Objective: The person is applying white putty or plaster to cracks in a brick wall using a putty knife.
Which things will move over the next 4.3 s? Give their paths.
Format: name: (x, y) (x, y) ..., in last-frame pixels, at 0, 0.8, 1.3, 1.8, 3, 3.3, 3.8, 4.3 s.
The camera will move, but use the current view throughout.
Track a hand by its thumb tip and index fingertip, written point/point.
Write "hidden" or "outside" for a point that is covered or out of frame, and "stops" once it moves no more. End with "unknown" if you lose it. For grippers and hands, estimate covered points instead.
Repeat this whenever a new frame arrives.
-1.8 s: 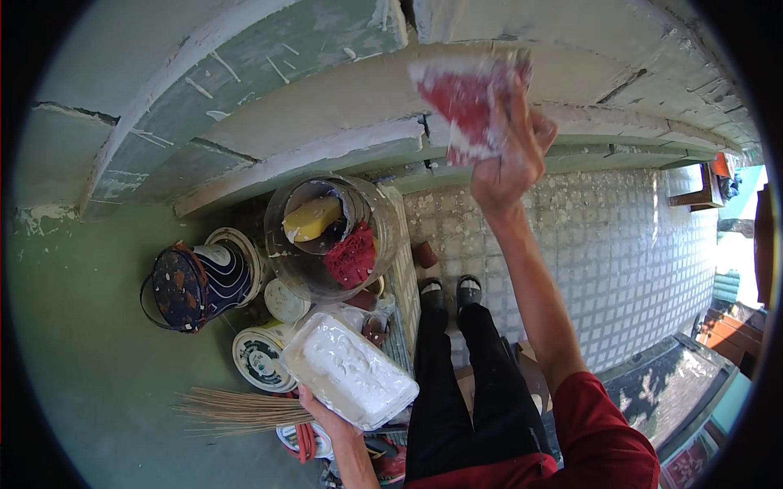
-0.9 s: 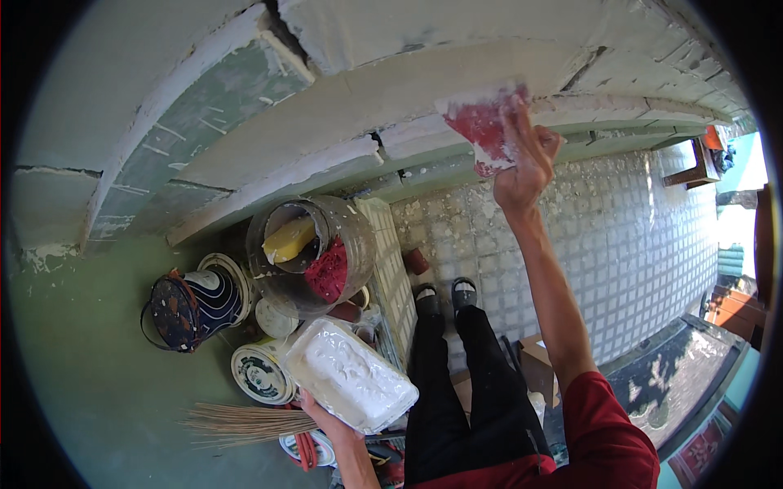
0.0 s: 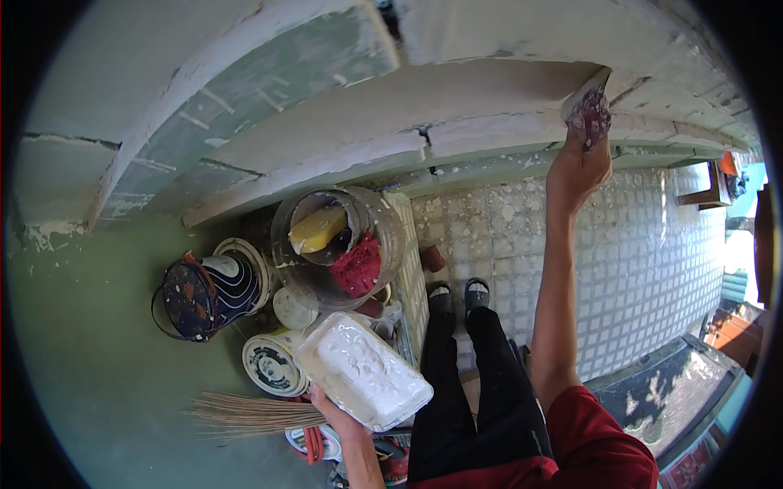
red putty knife: (589, 108) (288, 150) (492, 110) (450, 133) (365, 126) (488, 119) (302, 170) (553, 134)
rectangular plastic tub of white putty: (363, 372) (339, 377) (352, 379) (348, 379) (346, 385) (348, 384) (341, 387) (360, 378)
left hand: (310, 385)/(325, 356) (286, 392)/(301, 364) (301, 390)/(315, 365) (293, 392)/(310, 366) (296, 398)/(308, 372) (297, 397)/(311, 370) (289, 401)/(305, 373) (307, 389)/(324, 360)
right hand: (578, 123)/(589, 103) (315, 188)/(286, 134) (491, 141)/(501, 95) (452, 164)/(459, 113) (369, 156)/(367, 110) (468, 154)/(481, 110) (331, 193)/(309, 156) (552, 160)/(552, 129)

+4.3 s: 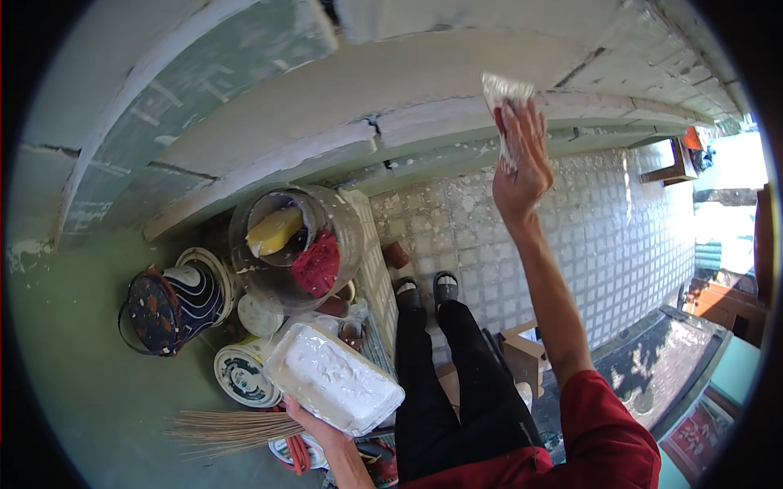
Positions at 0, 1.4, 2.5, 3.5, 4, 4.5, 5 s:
red putty knife: (507, 112) (512, 95) (538, 119) (401, 112) (474, 80) (407, 115) (425, 100)
rectangular plastic tub of white putty: (334, 379) (374, 363) (386, 360) (350, 375) (353, 376) (357, 375) (350, 382)
left hand: (281, 395)/(295, 364) (318, 383)/(327, 349) (331, 375)/(343, 340) (296, 393)/(307, 362) (298, 391)/(309, 363) (301, 392)/(313, 362) (296, 400)/(306, 371)
right hand: (508, 139)/(505, 106) (511, 109)/(501, 83) (549, 138)/(543, 107) (415, 145)/(422, 101) (462, 104)/(479, 56) (420, 151)/(419, 100) (424, 132)/(433, 86)

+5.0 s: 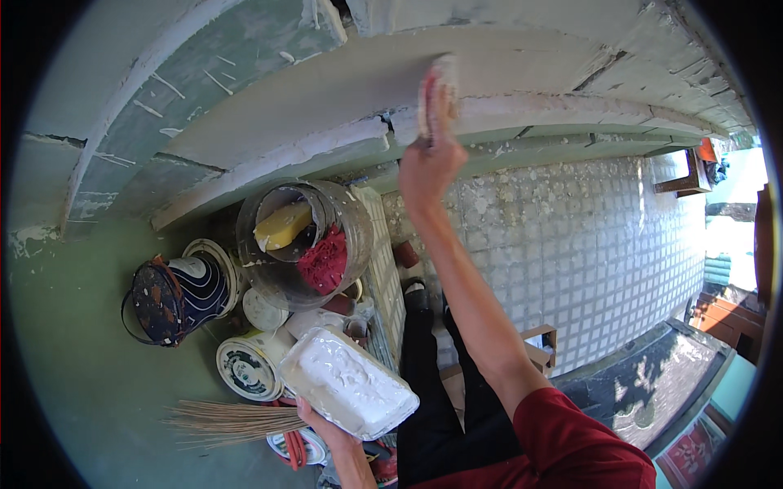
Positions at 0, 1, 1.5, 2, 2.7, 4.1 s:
red putty knife: (438, 98) (492, 121) (490, 129) (457, 116) (498, 92) (305, 146)
rectangular plastic tub of white putty: (350, 383) (361, 378) (365, 377) (365, 380) (362, 380) (338, 393)
left hand: (294, 398)/(306, 369) (304, 391)/(318, 361) (309, 391)/(319, 361) (311, 394)/(323, 362) (309, 395)/(319, 367) (287, 409)/(298, 380)
right hand: (436, 130)/(447, 84) (492, 131)/(486, 104) (506, 145)/(482, 118) (473, 138)/(451, 112) (487, 125)/(502, 88) (352, 182)/(323, 131)

